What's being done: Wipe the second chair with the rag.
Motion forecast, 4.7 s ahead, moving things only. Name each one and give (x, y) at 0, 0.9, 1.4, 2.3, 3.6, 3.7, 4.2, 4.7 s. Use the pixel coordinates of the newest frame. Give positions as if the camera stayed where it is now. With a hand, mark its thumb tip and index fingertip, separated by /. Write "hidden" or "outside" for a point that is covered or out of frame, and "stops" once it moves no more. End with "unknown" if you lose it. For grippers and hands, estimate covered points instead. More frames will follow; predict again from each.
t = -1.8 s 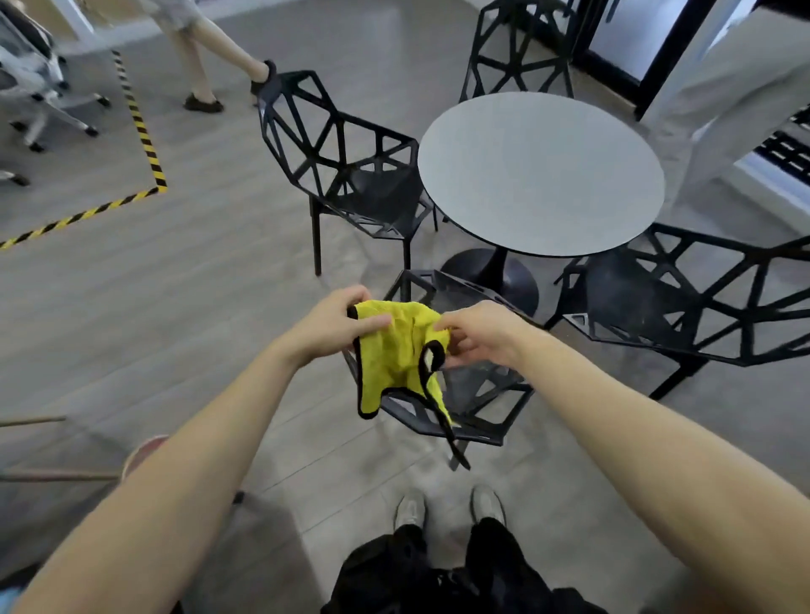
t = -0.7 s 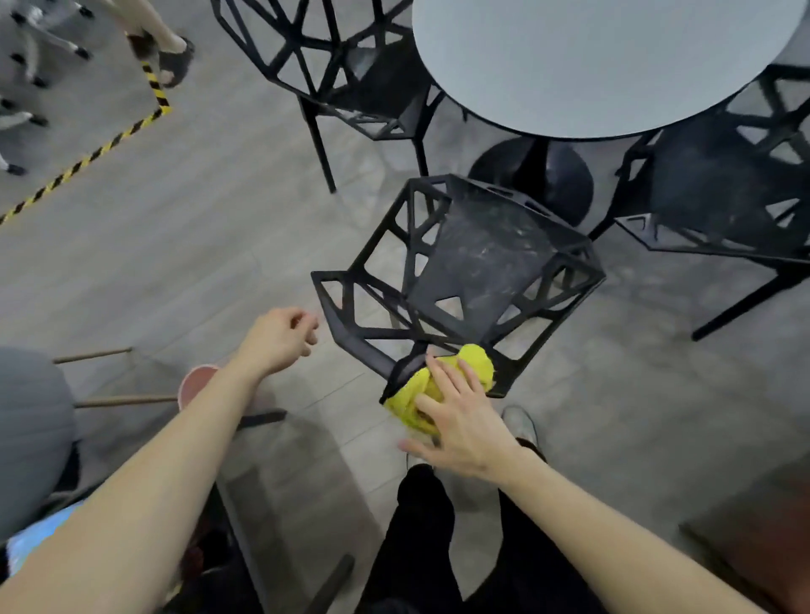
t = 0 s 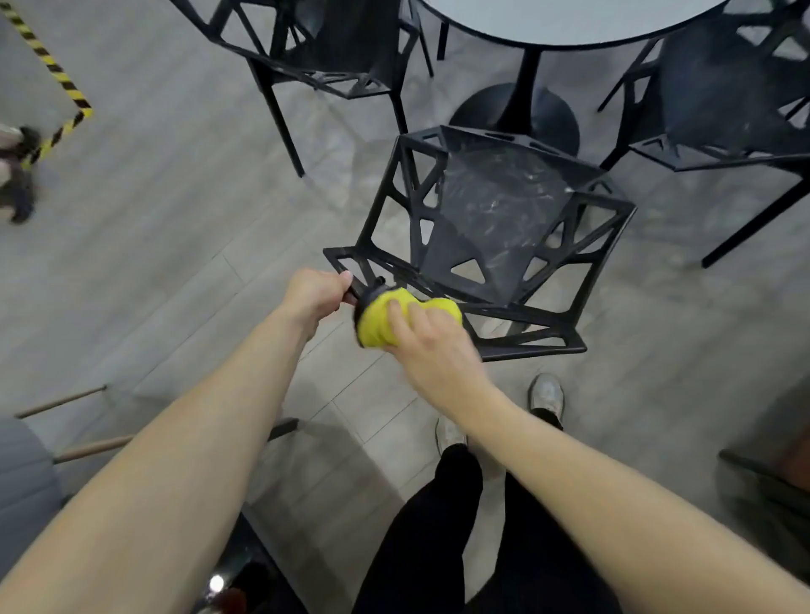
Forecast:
yellow rag with black trim: (399, 317) (462, 333) (544, 338) (476, 338) (461, 314) (453, 330) (467, 318) (444, 307)
left hand: (345, 275)/(354, 297) (339, 273)/(345, 296) (378, 329)/(407, 347) (382, 345)/(387, 339) (386, 353)/(408, 350) (387, 354)/(402, 351) (389, 357)/(406, 353) (389, 354)/(417, 352)
right hand: (401, 344)/(410, 309) (446, 347)/(437, 335) (555, 369)/(541, 338) (504, 333)/(471, 329) (502, 319)/(454, 319) (498, 323)/(446, 335) (505, 315)/(457, 320) (472, 305)/(428, 309)

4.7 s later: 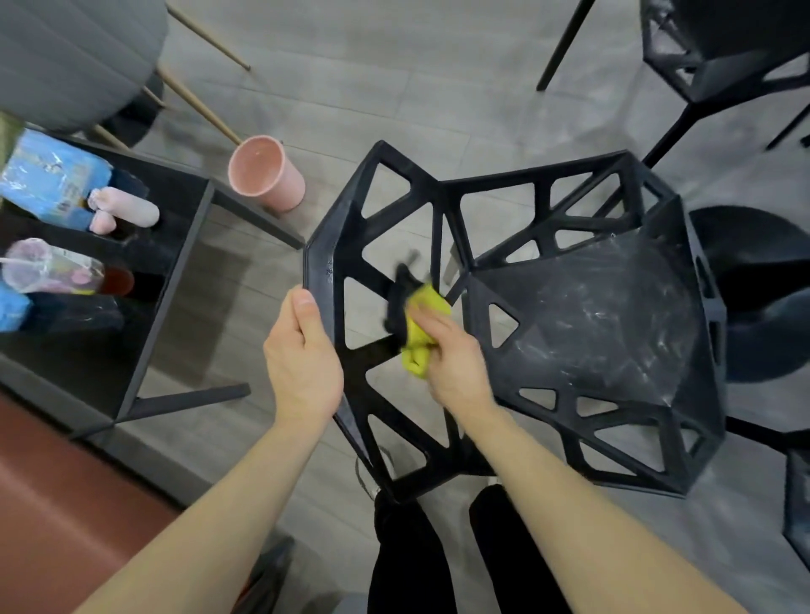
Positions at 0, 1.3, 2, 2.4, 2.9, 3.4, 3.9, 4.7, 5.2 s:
yellow rag with black trim: (419, 323) (422, 194) (411, 175) (435, 215) (454, 203) (466, 226) (455, 344) (356, 296) (348, 319)
left hand: (294, 293)/(318, 322) (297, 214)/(331, 228) (298, 222)/(329, 234) (299, 219)/(329, 229) (294, 230)/(328, 237) (293, 228)/(322, 241) (294, 228)/(323, 255) (298, 297)/(337, 295) (305, 294)/(348, 294)
right hand: (438, 353)/(407, 308) (423, 226)/(430, 177) (416, 218)/(412, 157) (454, 218)/(461, 180) (468, 209)/(469, 170) (467, 216)/(488, 202) (468, 360)/(459, 323) (388, 355)/(350, 272) (364, 353)/(308, 294)

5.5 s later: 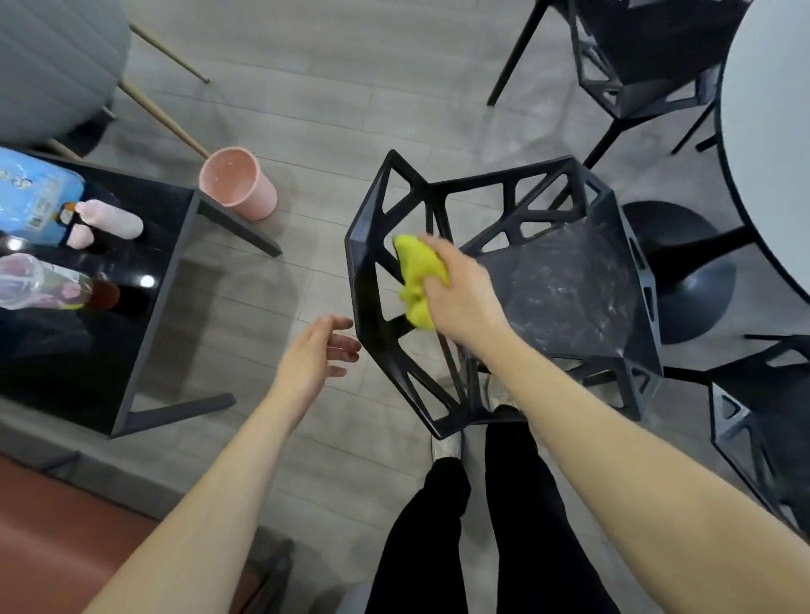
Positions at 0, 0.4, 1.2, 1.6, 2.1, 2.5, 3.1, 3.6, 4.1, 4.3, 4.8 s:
yellow rag with black trim: (419, 277) (445, 405) (467, 392) (474, 401) (470, 410) (542, 409) (426, 424) (412, 423) (444, 458) (437, 483) (479, 394)
black lattice chair: (513, 289) (513, 289) (513, 289) (513, 289) (513, 289) (513, 289) (513, 289) (513, 289) (430, 329) (405, 331) (415, 324)
left hand: (324, 322)/(351, 329) (329, 292)/(364, 302) (333, 327)/(354, 333) (335, 324)/(363, 327) (327, 321)/(354, 336) (398, 332)/(385, 334) (345, 399)/(339, 383) (378, 434)/(391, 444) (384, 425)/(397, 446) (347, 432)/(344, 434) (435, 389)/(450, 366)
right hand: (438, 279)/(420, 234) (471, 433)/(435, 388) (496, 409)/(460, 379) (493, 441)/(467, 390) (487, 459)/(454, 400) (548, 453)/(522, 399) (435, 477)/(413, 421) (416, 469)/(396, 416) (452, 514)/(427, 456) (467, 525)/(422, 489) (497, 386)/(485, 373)

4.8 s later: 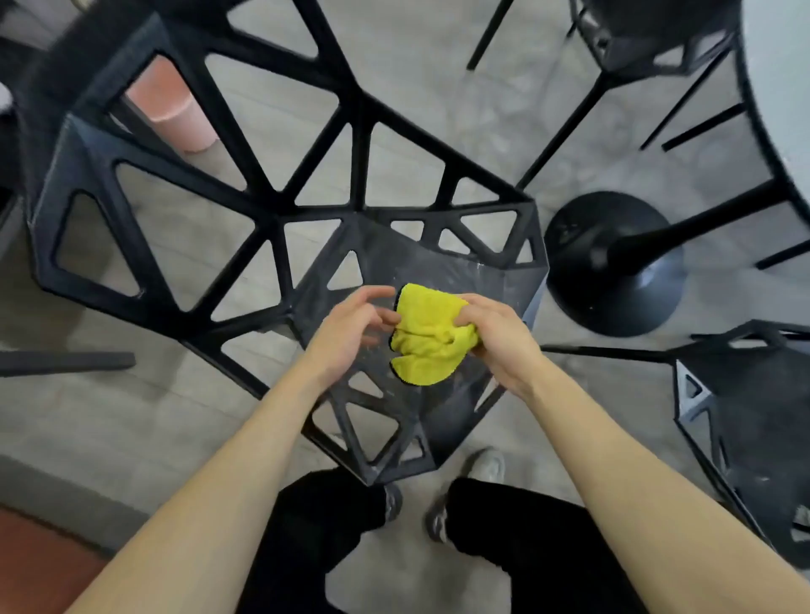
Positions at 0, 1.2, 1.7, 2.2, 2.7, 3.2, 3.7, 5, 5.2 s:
yellow rag with black trim: (430, 334) (417, 122) (419, 137) (409, 127) (439, 148) (462, 145) (580, 193) (557, 215) (519, 171)
black lattice chair: (335, 266) (335, 266) (335, 266) (335, 266) (335, 266) (382, 221) (489, 217) (433, 191) (403, 175)
left hand: (376, 319)/(398, 298) (380, 150)/(388, 113) (319, 107)/(314, 122) (321, 98)/(318, 113) (324, 102)/(321, 122) (353, 87)/(344, 97) (523, 87)/(510, 102) (459, 65)/(447, 80) (408, 47)/(398, 45)
right hand: (453, 324)/(440, 312) (460, 121)/(434, 94) (421, 126)/(438, 135) (402, 108)/(414, 106) (435, 137)/(448, 124) (454, 127)/(473, 120) (588, 159)/(596, 168) (557, 196)/(577, 203) (521, 159)/(543, 152)

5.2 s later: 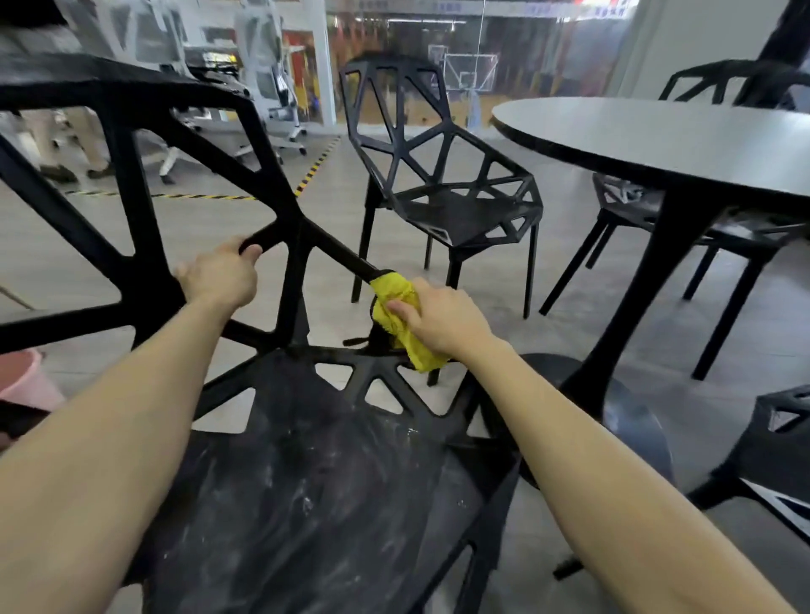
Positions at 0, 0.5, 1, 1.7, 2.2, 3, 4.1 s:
yellow rag with black trim: (402, 320) (477, 407) (471, 394) (433, 290) (319, 337) (269, 295) (215, 341)
black lattice chair: (272, 373) (272, 374) (300, 374) (294, 408) (230, 416) stops
left hand: (248, 244)/(243, 251) (393, 321)/(380, 322) (365, 303)/(363, 306) (338, 352)/(354, 340) (196, 326)/(204, 296) (157, 337)/(169, 281) (102, 291)/(133, 287)
right hand: (396, 303)/(419, 297) (470, 385)/(490, 404) (462, 396)/(497, 368) (428, 305)/(425, 279) (324, 319)/(308, 303) (280, 267)/(277, 263) (205, 315)/(199, 298)

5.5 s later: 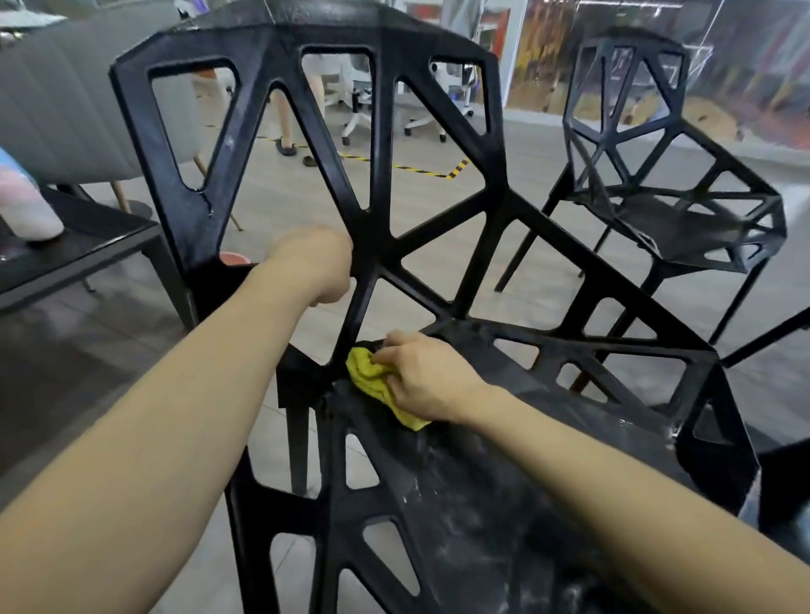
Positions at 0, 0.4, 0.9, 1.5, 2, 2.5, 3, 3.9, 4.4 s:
yellow rag with black trim: (380, 384) (313, 426) (354, 404) (403, 449) (331, 416) (372, 369) (379, 423) (423, 474) (521, 352)
left hand: (326, 272)/(337, 269) (334, 265)/(338, 259) (336, 268)/(336, 262) (287, 278)/(299, 268) (286, 270)/(304, 257) (289, 271)/(310, 261) (285, 272)/(305, 258) (287, 282)/(304, 262) (502, 341)/(504, 299)
right hand: (393, 382)/(381, 376) (352, 424)/(319, 414) (369, 421)/(351, 416) (405, 413)/(363, 408) (341, 424)/(303, 413) (378, 337)/(354, 319) (376, 398)/(340, 385) (434, 444)/(371, 452) (537, 304)/(515, 309)

